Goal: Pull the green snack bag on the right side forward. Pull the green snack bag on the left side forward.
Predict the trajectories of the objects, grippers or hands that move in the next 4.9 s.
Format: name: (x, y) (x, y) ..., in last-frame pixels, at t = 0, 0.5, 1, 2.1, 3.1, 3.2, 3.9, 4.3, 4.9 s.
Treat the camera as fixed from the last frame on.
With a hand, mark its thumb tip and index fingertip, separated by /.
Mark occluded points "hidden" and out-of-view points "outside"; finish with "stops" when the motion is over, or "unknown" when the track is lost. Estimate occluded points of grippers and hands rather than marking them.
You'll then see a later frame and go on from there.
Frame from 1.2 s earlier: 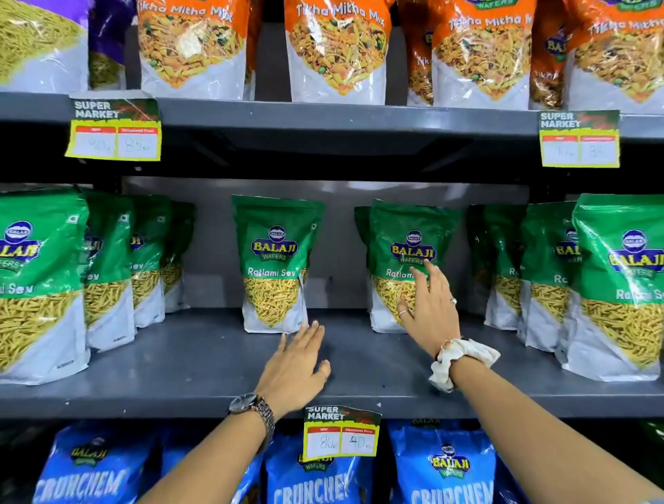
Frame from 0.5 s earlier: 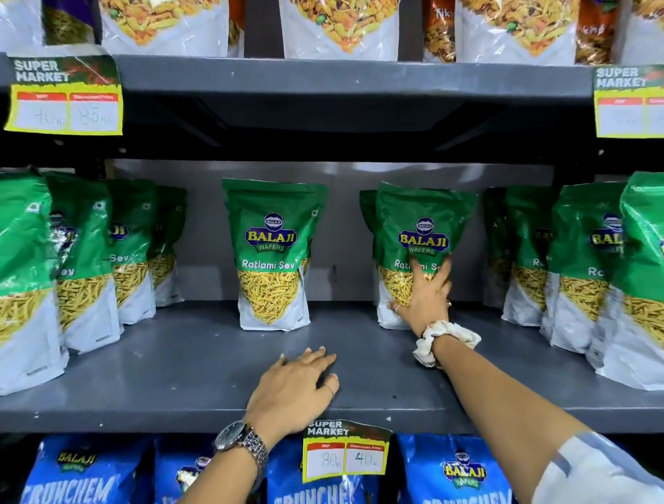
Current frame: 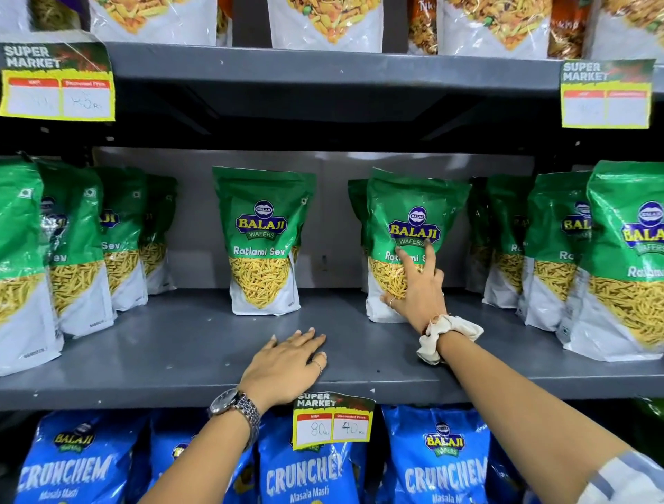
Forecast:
green Balaji Ratlami Sev bag: (412, 246) (431, 253) (446, 256) (452, 255) stops
green Balaji Ratlami Sev bag: (264, 241) (264, 241) (264, 241) (264, 241) (264, 241) (264, 241) (261, 239) (238, 248) (193, 258)
left hand: (324, 351)/(325, 329) (322, 350)/(324, 330) (322, 351)/(324, 331) (283, 347)/(291, 332) (139, 354)/(159, 333) stops
right hand: (383, 296)/(398, 250) (402, 316)/(417, 259) (414, 326)/(429, 264) (404, 313)/(425, 262) (220, 297)/(247, 242) (224, 293)/(252, 243) (236, 295)/(253, 255) (214, 313)/(229, 266) (165, 347)/(181, 285)

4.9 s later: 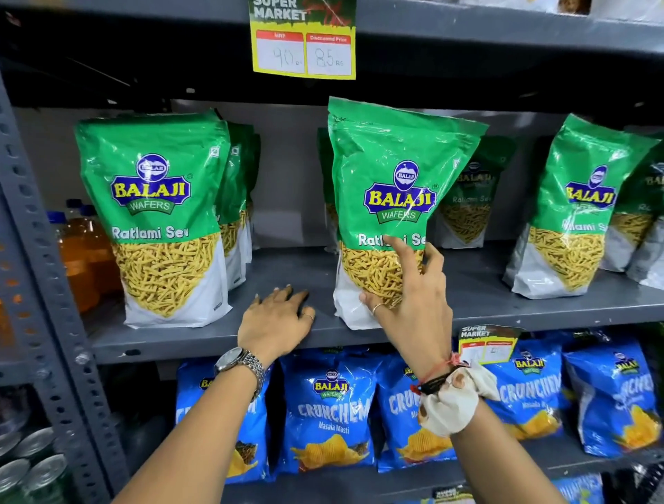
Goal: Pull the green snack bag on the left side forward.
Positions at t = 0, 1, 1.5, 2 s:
right hand: (367, 293)/(388, 238) (348, 299)/(422, 251) (340, 294)/(408, 246) (341, 294)/(406, 247)

